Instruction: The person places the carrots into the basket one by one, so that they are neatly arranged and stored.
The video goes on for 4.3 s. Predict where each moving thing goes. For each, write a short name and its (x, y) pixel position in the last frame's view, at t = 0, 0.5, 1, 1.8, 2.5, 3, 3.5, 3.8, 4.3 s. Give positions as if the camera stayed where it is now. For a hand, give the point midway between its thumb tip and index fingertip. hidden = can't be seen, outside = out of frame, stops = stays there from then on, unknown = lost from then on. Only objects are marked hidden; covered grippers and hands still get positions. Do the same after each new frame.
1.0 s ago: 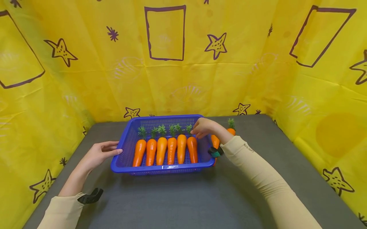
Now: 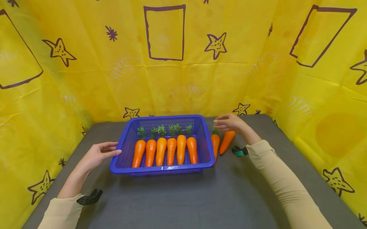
orange toy carrot with green top: (227, 141) (227, 141) (227, 141) (225, 141) (228, 140) (227, 135) (221, 131) (216, 131) (206, 129)
right hand: (214, 122) (229, 125) (232, 131) (224, 137) (227, 135) (226, 129) (219, 125) (214, 124) (203, 121)

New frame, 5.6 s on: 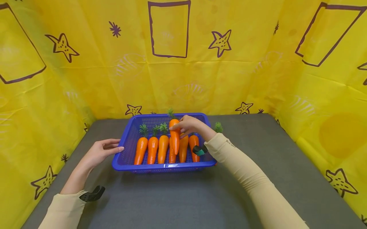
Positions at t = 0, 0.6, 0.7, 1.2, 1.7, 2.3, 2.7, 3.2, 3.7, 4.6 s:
orange toy carrot with green top: (175, 135) (169, 143) stops
right hand: (171, 131) (165, 138) (164, 139) (163, 138) (166, 137) (170, 132) (178, 124) (198, 116) (216, 121) (221, 138)

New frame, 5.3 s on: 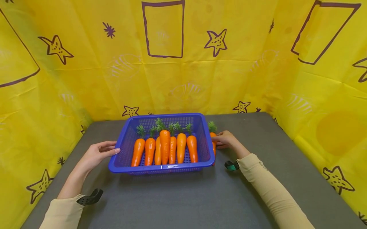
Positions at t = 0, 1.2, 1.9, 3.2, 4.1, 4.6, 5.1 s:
orange toy carrot with green top: (214, 144) (218, 142) (226, 138) (208, 132) (184, 134) (175, 140) (172, 143)
right hand: (212, 139) (218, 133) (225, 127) (208, 116) (185, 121) (176, 129) (175, 135)

